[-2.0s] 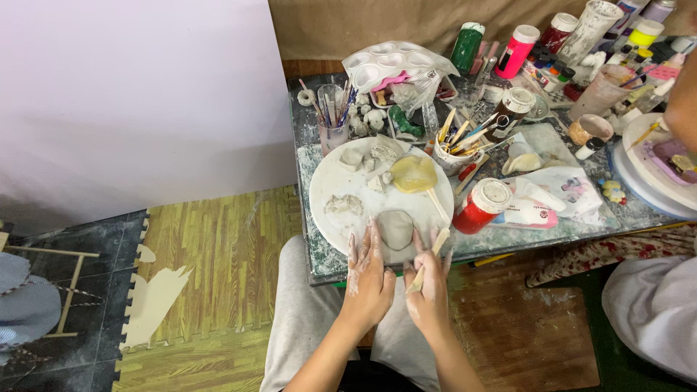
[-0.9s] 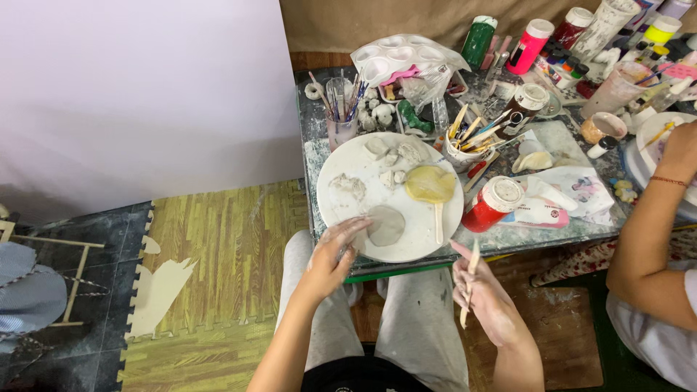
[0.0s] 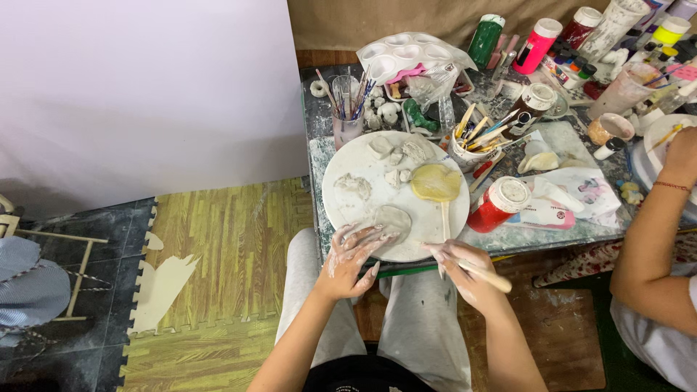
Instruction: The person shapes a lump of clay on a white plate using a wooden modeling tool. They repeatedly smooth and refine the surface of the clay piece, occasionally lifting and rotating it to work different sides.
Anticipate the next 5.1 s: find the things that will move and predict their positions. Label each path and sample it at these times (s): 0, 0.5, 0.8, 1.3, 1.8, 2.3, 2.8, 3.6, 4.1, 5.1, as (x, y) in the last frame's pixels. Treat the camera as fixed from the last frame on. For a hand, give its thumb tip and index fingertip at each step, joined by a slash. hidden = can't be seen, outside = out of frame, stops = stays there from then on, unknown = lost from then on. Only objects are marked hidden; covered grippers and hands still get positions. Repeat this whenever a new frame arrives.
wooden modeling tool: (470, 268) (442, 247) (425, 243) (429, 246) (445, 239) (440, 233) (435, 221) (442, 214) (425, 229) (444, 234)
left hand: (376, 267)/(383, 237) (371, 264)/(373, 228) (373, 261)/(374, 231) (375, 262)/(379, 232) (376, 262)/(379, 233) (375, 262)/(378, 236) (374, 261)/(376, 236) (393, 270)/(398, 235) (397, 272)/(395, 228) (376, 270)/(378, 219)
right hand: (436, 258)/(426, 248) (427, 253)/(421, 248) (410, 248)/(408, 245) (413, 250)/(414, 247) (426, 239)/(425, 239) (427, 242)/(423, 238) (427, 230)/(422, 227) (432, 224)/(432, 226) (414, 238)/(417, 239) (428, 244)/(424, 240)

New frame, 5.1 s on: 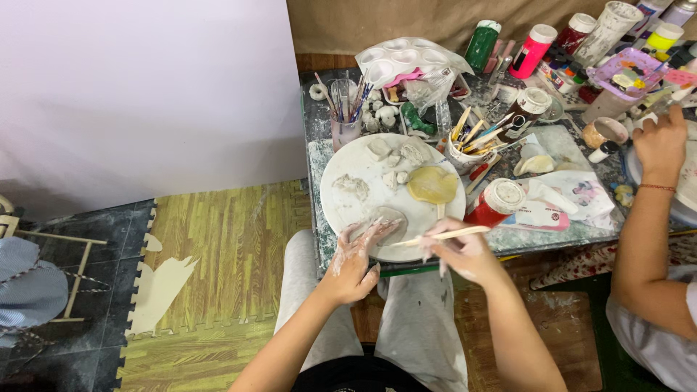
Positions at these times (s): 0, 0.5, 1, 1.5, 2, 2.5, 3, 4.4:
wooden modeling tool: (441, 236) (424, 248) (438, 253) (444, 236) (486, 231) (472, 237) (423, 258) (443, 226)
left hand: (374, 272)/(376, 221) (376, 271)/(381, 220) (382, 271)/(386, 223) (378, 270)/(380, 223) (365, 257)/(364, 209) (373, 275)/(381, 233) (369, 269)/(372, 225) (365, 264)/(366, 224)
right hand: (426, 246)/(422, 242) (413, 256)/(410, 250) (419, 256)/(422, 252) (431, 244)/(428, 238) (493, 230)/(500, 208) (473, 229)/(458, 235) (408, 259)/(403, 249) (437, 232)/(426, 225)

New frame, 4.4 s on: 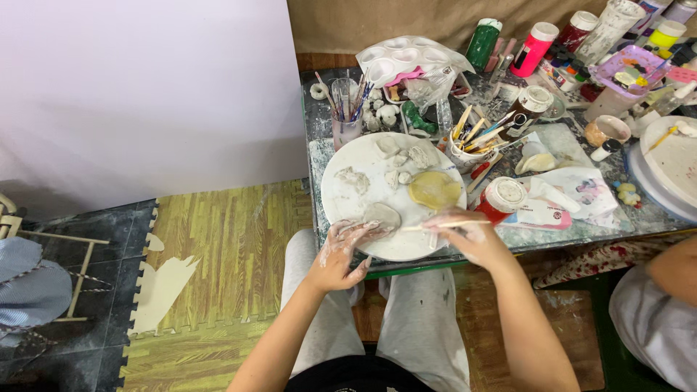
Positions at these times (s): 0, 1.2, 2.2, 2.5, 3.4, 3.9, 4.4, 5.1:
wooden modeling tool: (444, 225) (445, 241) (481, 264) (444, 275) (448, 280) (448, 277) (480, 271) (468, 263)
flat round gray clay piece: (381, 222) (395, 225) (408, 225) (412, 224) (419, 220) (418, 220) (414, 222) (420, 218)
left hand: (366, 263)/(368, 224) (400, 260)/(401, 221) (382, 248)/(390, 215) (392, 257)/(404, 218) (406, 262)/(408, 212) (403, 261)/(404, 210) (394, 266)/(406, 219) (380, 241)/(386, 203)
right hand: (438, 231)/(427, 224) (438, 232)/(439, 237) (467, 262)/(468, 249) (429, 270)/(429, 265) (430, 270)/(433, 264) (433, 274)/(436, 270) (463, 269)/(462, 263) (456, 258)/(452, 251)

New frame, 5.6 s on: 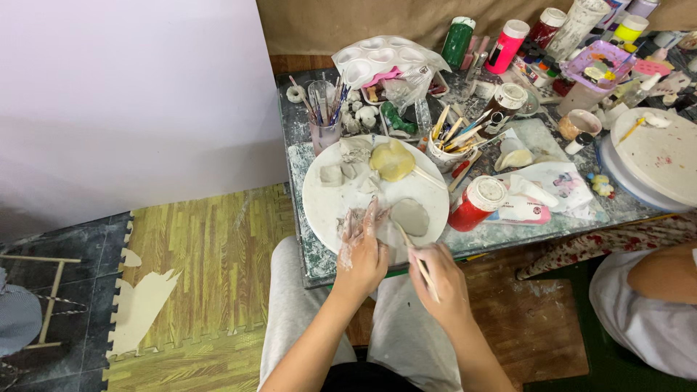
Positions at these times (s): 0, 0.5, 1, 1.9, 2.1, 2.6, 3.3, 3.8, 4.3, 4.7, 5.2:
wooden modeling tool: (418, 262) (423, 266) (436, 261) (466, 266) (478, 268) (490, 275) (470, 261) (470, 257) (472, 260) (442, 243) (445, 244)
flat round gray clay piece: (409, 217) (409, 217) (409, 217) (409, 217) (409, 217) (404, 214) (390, 225) (389, 226) (390, 227) stops
left hand: (383, 245)/(372, 200) (380, 247)/(373, 201) (374, 247)/(372, 201) (384, 279)/(398, 250) (391, 269)/(403, 246) (412, 256)/(411, 243) (376, 218)/(375, 202) (369, 224)/(367, 203) (372, 243)/(378, 217) (376, 254)/(372, 219) (371, 247)/(365, 216)
right hand: (412, 261)/(415, 254) (418, 267)/(419, 260) (428, 266)/(428, 261) (466, 258)/(466, 266) (480, 260)/(478, 270) (493, 266)/(488, 274) (473, 252)/(469, 260) (473, 248)/(470, 256) (475, 252)/(470, 259) (440, 247)/(442, 240) (442, 245)/(444, 240)

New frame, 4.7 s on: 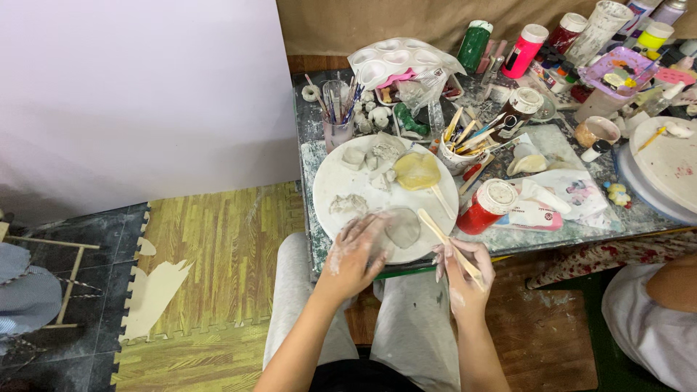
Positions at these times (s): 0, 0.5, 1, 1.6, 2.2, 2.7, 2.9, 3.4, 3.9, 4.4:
wooden modeling tool: (451, 247) (454, 248) (450, 246) (439, 248) (446, 259) (436, 258) (437, 263) (463, 248) (459, 231) (439, 239)
left hand: (384, 255)/(381, 220) (379, 247)/(374, 217) (394, 256)/(387, 219) (390, 260)/(385, 223) (388, 243)/(388, 211) (405, 254)/(402, 216) (407, 260)/(403, 219) (402, 260)/(401, 217) (395, 260)/(400, 219) (393, 259)/(399, 220)
right hand: (448, 251)/(451, 244) (451, 249)/(453, 244) (448, 247)/(449, 243) (438, 253)/(440, 250) (441, 257)/(441, 252) (435, 262)/(439, 261) (438, 269)/(443, 270) (458, 247)/(457, 245) (463, 228)/(454, 232) (443, 236)/(437, 234)

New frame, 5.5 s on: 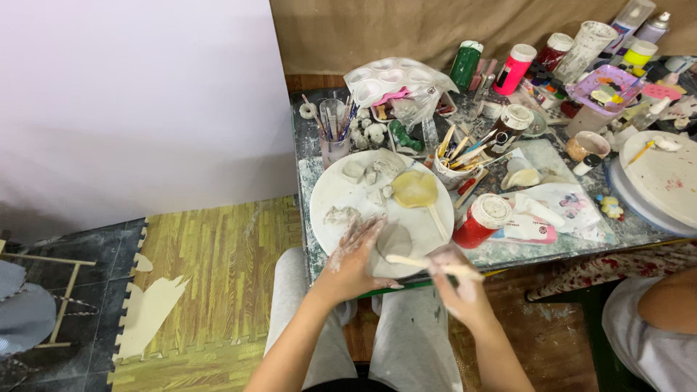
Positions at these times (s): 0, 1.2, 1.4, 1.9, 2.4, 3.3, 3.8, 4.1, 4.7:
wooden modeling tool: (433, 267) (460, 264) (444, 270) (450, 278) (451, 265) (440, 237) (443, 249) (453, 250) (445, 279)
left hand: (396, 289)/(382, 218) (385, 272)/(367, 230) (386, 278)/(372, 241) (399, 287)/(379, 250) (387, 264)/(363, 228) (370, 258)/(364, 207) (379, 273)/(384, 228) (385, 279)/(389, 242) (401, 295)/(381, 248)
right hand: (427, 268)/(424, 265) (456, 254)/(453, 257) (441, 267)/(439, 268) (447, 273)/(445, 271) (447, 263)/(447, 255) (433, 239)/(428, 229) (431, 250)/(421, 240) (442, 257)/(441, 245) (429, 285)/(440, 253)

